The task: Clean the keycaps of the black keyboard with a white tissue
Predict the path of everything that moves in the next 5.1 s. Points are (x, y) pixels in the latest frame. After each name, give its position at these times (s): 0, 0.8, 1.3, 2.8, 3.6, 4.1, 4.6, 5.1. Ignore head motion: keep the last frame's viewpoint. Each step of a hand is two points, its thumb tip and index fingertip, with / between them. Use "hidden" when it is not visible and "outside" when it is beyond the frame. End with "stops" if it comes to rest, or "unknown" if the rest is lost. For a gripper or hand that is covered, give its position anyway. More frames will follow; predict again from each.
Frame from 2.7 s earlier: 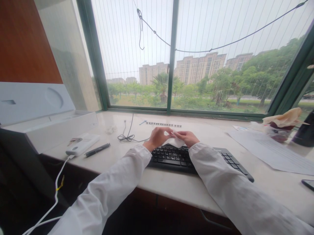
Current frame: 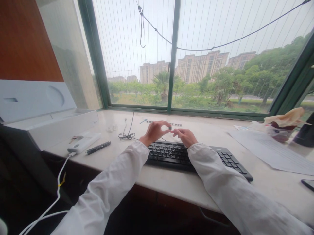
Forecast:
black keycap: (170, 128) (147, 132) (146, 140) (145, 143) stops
left hand: (171, 130)/(171, 128) (148, 134)/(148, 132) (146, 143)/(147, 140) (146, 143)/(147, 142) stops
right hand: (174, 129)/(171, 133) (170, 137)/(169, 141) (165, 139)/(166, 144) (163, 141)/(164, 145) stops

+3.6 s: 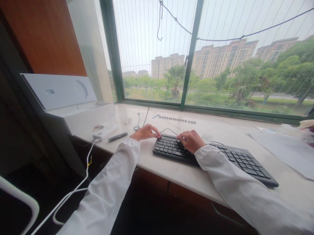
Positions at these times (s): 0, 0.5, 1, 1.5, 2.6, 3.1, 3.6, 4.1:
right hand: (178, 137)/(178, 141) (177, 137)/(178, 141) (177, 137)/(178, 141) (177, 137)/(178, 140) (165, 135)/(165, 137) (165, 137)/(161, 138) stops

